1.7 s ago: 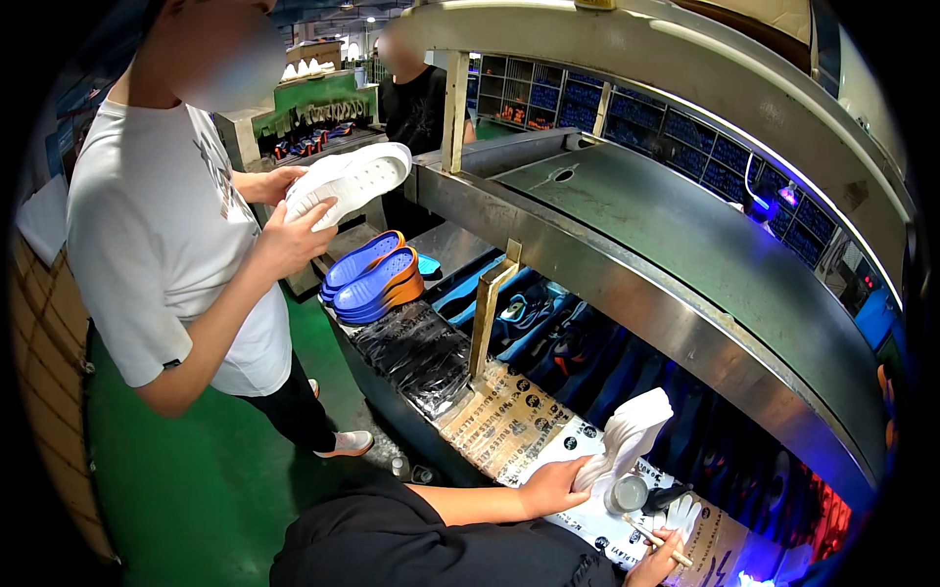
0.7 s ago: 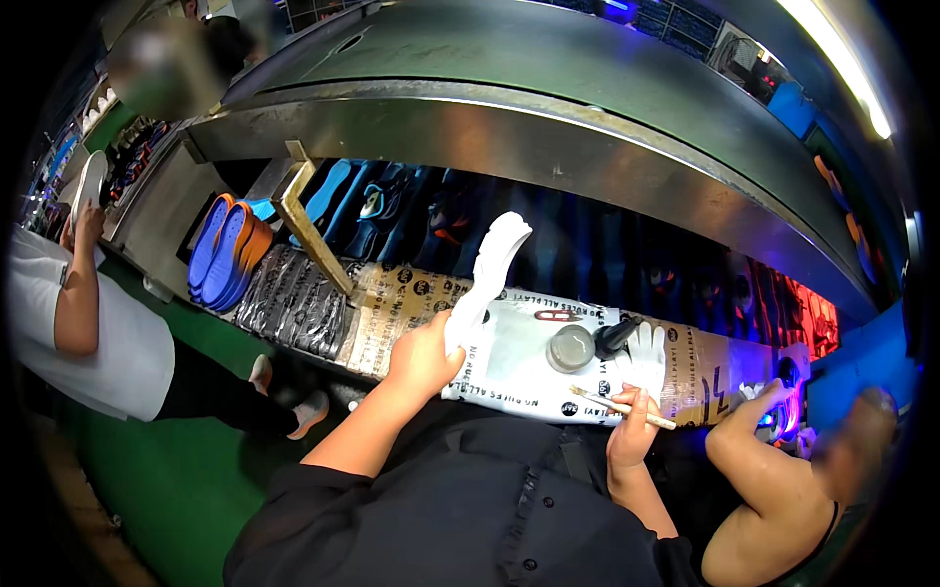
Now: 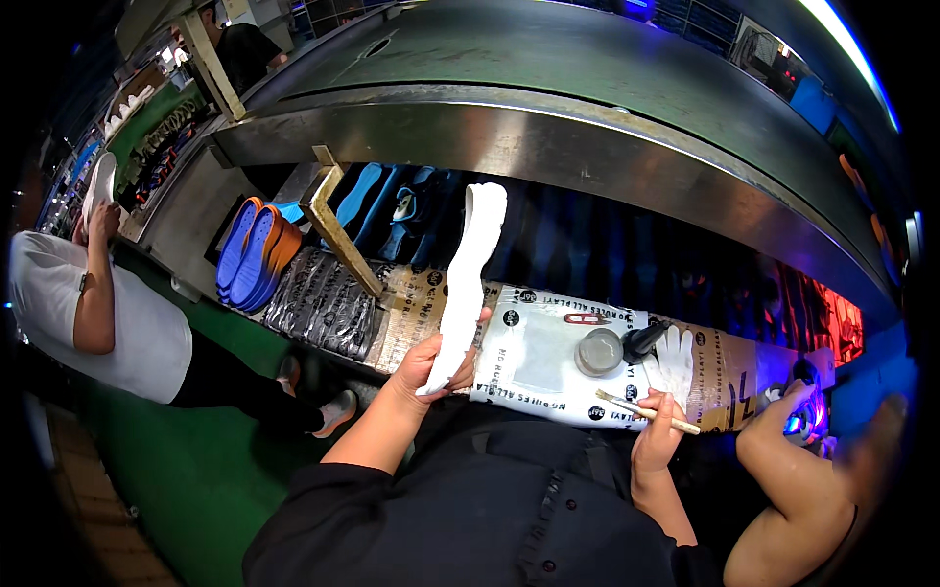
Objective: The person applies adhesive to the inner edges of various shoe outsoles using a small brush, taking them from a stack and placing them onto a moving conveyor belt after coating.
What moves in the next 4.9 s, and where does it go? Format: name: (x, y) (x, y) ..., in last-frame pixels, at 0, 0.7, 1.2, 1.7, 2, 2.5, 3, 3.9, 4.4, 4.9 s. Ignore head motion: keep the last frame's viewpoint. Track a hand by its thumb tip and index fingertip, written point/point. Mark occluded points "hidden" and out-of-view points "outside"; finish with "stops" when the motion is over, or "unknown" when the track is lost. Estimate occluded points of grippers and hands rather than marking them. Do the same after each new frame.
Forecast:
white shoe sole: (466, 286) (405, 316) (354, 323) (326, 271) (159, 220) hidden hidden hidden hidden hidden
small glue brush: (648, 412) (653, 400) (656, 401) (654, 405) (638, 411) (639, 412) (651, 409) (600, 382) (598, 387) (622, 390)
stack of blue-orange soles: (264, 261) (264, 261) (264, 261) (264, 261) (264, 261) (264, 261) (264, 261) (274, 264) (310, 351) (458, 343)
left hand: (449, 335)/(487, 315) (444, 339)/(473, 349) (394, 349)/(418, 358) (296, 330)/(333, 319) (362, 347)/(406, 343) (502, 578)/outside (427, 325)/(450, 322) (242, 296)/(251, 305) (281, 401)/(287, 396) (431, 416)/(432, 390)
right hand: (672, 395)/(645, 403) (672, 385)/(660, 384) (677, 386)/(664, 393) (675, 397)/(660, 404) (652, 393)/(633, 404) (655, 394)/(633, 405) (672, 394)/(654, 407) (620, 362)/(607, 375) (616, 366)/(601, 381) (640, 371)/(625, 384)

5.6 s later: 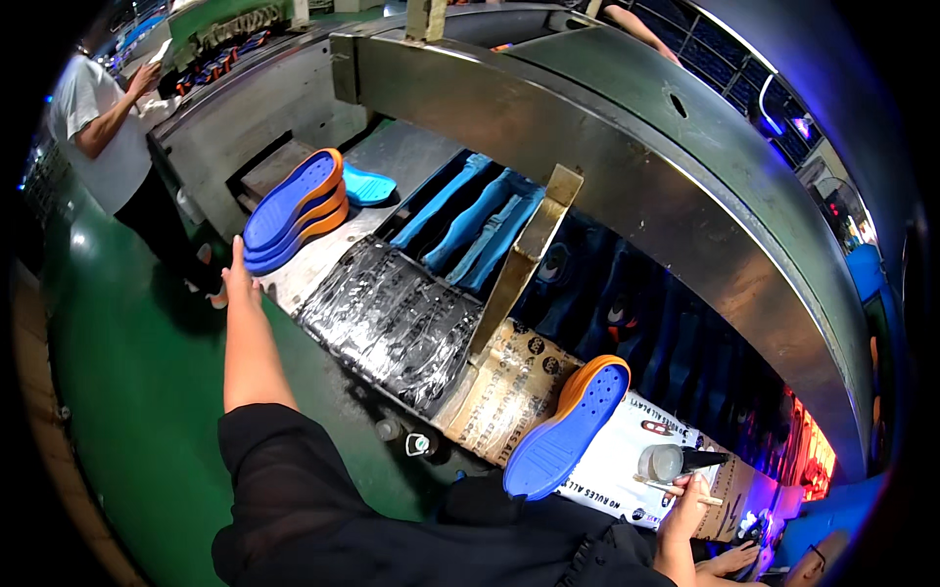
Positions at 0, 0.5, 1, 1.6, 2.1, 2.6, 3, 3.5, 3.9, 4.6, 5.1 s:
small glue brush: (679, 490) (673, 487) (670, 487) (696, 519) (689, 479) (694, 487) (708, 492) (704, 525) (697, 527) stops
stack of blue-orange soles: (297, 211) (310, 218) (355, 413) (550, 414) (625, 452) stops
blue-orange shoe sole: hidden hidden hidden (529, 404) (522, 402) (543, 425) (603, 380) (656, 361) (662, 364) (658, 374) (633, 393)
left hand: (237, 240)/(231, 265) (284, 260)/(290, 263) (321, 451)/(327, 440) (433, 437)/(425, 422) (501, 449)/(499, 412) (533, 470)/(535, 451) (622, 473)/(613, 441) (651, 483)/(656, 455) (651, 486)/(657, 466) (650, 489)/(658, 479) (645, 489)/(661, 468)
right hand: (701, 475)/(684, 484) (691, 471)/(677, 481) (691, 471)/(677, 478) (712, 509)/(694, 511) (689, 469)/(683, 475) (695, 473)/(686, 479) (722, 483)/(702, 483) (710, 523)/(697, 521) (700, 523)/(690, 521) (687, 529)/(681, 523) (690, 529)/(683, 525)

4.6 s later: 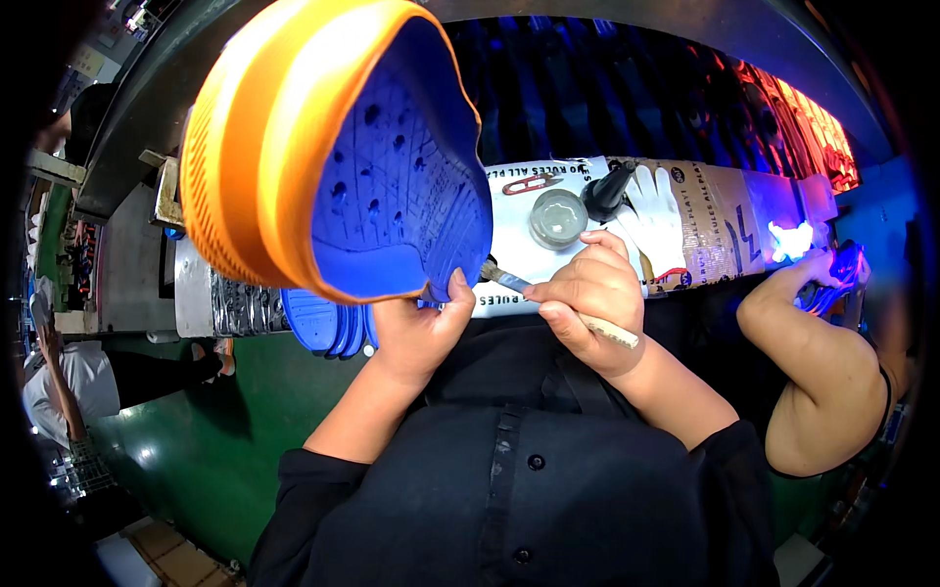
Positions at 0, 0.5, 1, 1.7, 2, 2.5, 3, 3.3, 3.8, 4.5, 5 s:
small glue brush: (558, 305) (563, 308) (577, 314) (565, 306) (569, 316) (585, 310) (654, 291) (678, 296) (705, 303) (659, 282) (650, 276)
blue-orange shoe sole: (352, 158) (322, 202) (321, 266) (293, 232) (280, 254) (279, 279) (490, 114) (760, 224) hidden hidden hidden
blue-orange shoe sole: hidden hidden hidden hidden hidden hidden hidden hidden hidden (310, 265) (304, 243)
left hand: (461, 276)/(456, 259) (460, 278)/(447, 244) (452, 283)/(437, 252) (469, 284)/(448, 244) (464, 270)/(469, 249) (462, 273)/(455, 250) (450, 320)/(461, 204) (733, 328)/(706, 239) unknown
right hand: (542, 310)/(544, 301) (545, 309)/(545, 304) (552, 300)/(555, 301) (545, 306)/(549, 300) (545, 313)/(549, 308) (566, 296)/(571, 303) (652, 269)/(652, 267) (692, 286)/(693, 290) (706, 287)/(709, 290) (675, 262)/(660, 268) (669, 255)/(646, 263)

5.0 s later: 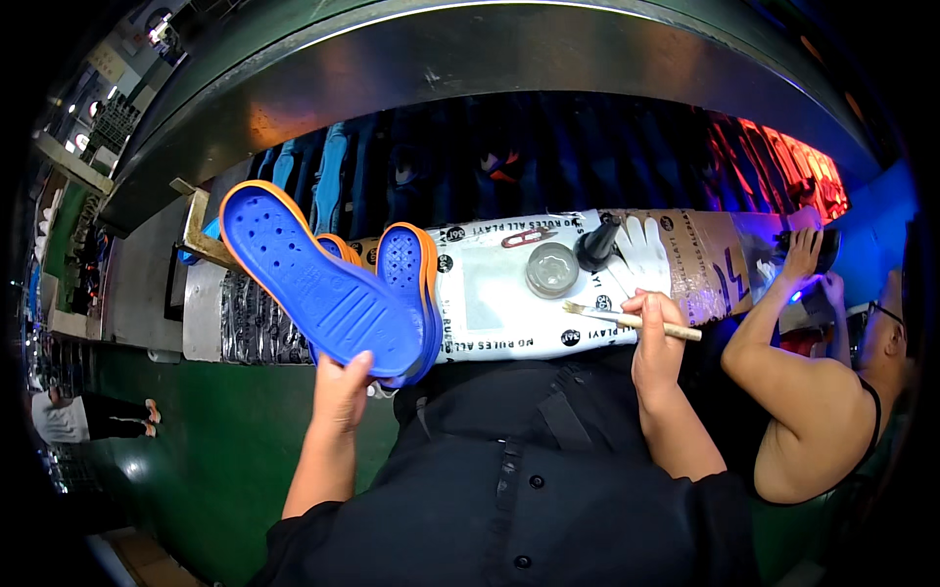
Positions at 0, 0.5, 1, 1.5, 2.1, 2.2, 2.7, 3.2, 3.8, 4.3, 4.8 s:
small glue brush: (632, 320) (593, 348) (594, 348) (583, 350) (577, 352) (582, 357) (600, 347) (599, 345) (664, 355) (689, 349) (641, 328)
blue-orange shoe sole: (320, 283) (415, 191) (414, 190) (399, 196) (364, 227) (359, 227) (393, 193) (414, 193) (676, 215) (871, 113) (871, 113)
left hand: (364, 348)/(353, 315) (469, 324)/(460, 291) (475, 329)/(471, 305) (482, 325)/(477, 308) (484, 321)/(484, 296) (486, 320)/(485, 295) (480, 318)/(472, 295) (482, 318)/(477, 296) (663, 333)/(634, 264) (788, 146)/(773, 133) (357, 336)/(349, 318)
right hand: (649, 299)/(628, 308) (588, 337)/(582, 342) (583, 338)/(579, 344) (571, 346)/(571, 345) (568, 349)/(565, 350) (571, 351)/(569, 352) (590, 332)/(584, 340) (585, 332)/(586, 336) (652, 332)/(649, 343) (689, 332)/(680, 339) (642, 310)/(630, 323)

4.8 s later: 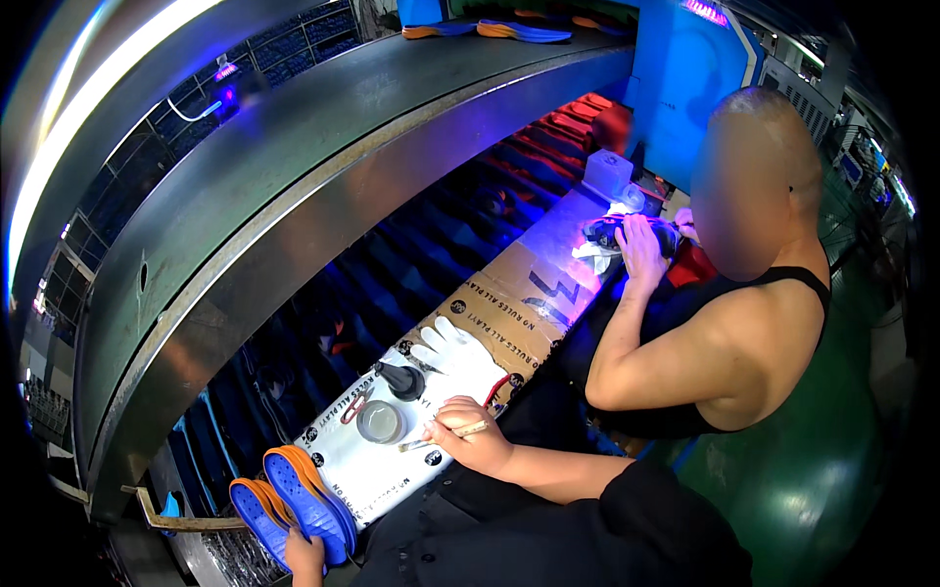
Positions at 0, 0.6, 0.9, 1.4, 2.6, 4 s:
small glue brush: (444, 436) (434, 452) (449, 447) (393, 494) (399, 494) (426, 464)
blue-orange shoe sole: (305, 503) (311, 507) (280, 505) (253, 465) (258, 479) (221, 465)
left hand: (307, 537)/(294, 526) (312, 526)/(310, 518) (295, 532)/(299, 517) (327, 503)/(301, 486) (336, 499)/(323, 487) (311, 487)/(290, 474)
right hand: (428, 426)/(435, 436) (417, 443)/(425, 455) (439, 434)/(440, 447) (380, 488)/(389, 492) (384, 499)/(392, 493) (413, 458)/(418, 463)

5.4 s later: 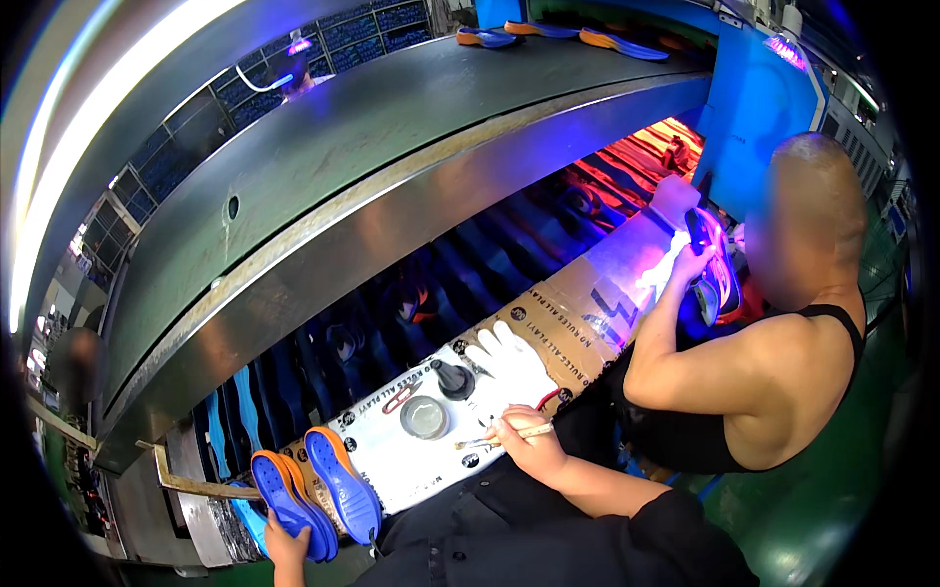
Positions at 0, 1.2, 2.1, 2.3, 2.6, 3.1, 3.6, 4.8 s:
small glue brush: (504, 436) (447, 412) (435, 477) (436, 476) (429, 478) (430, 483) (429, 487) (479, 458)
blue-orange shoe sole: (286, 505) (329, 502) (294, 407) (292, 407) (294, 407) (284, 416) (290, 437) (310, 457)
left hand: (306, 531)/(266, 506) (326, 534)/(337, 522) (365, 479)/(354, 463) (366, 481)/(356, 468) (366, 483)/(358, 472) (365, 483)/(355, 473) (365, 482)/(355, 465) (354, 495)/(344, 475)
right hand: (496, 423)/(493, 435) (433, 406)/(441, 410) (423, 475)/(427, 476) (423, 473)/(429, 475) (417, 472)/(424, 475) (415, 483)/(423, 481) (412, 486)/(422, 485) (475, 437)/(472, 451)

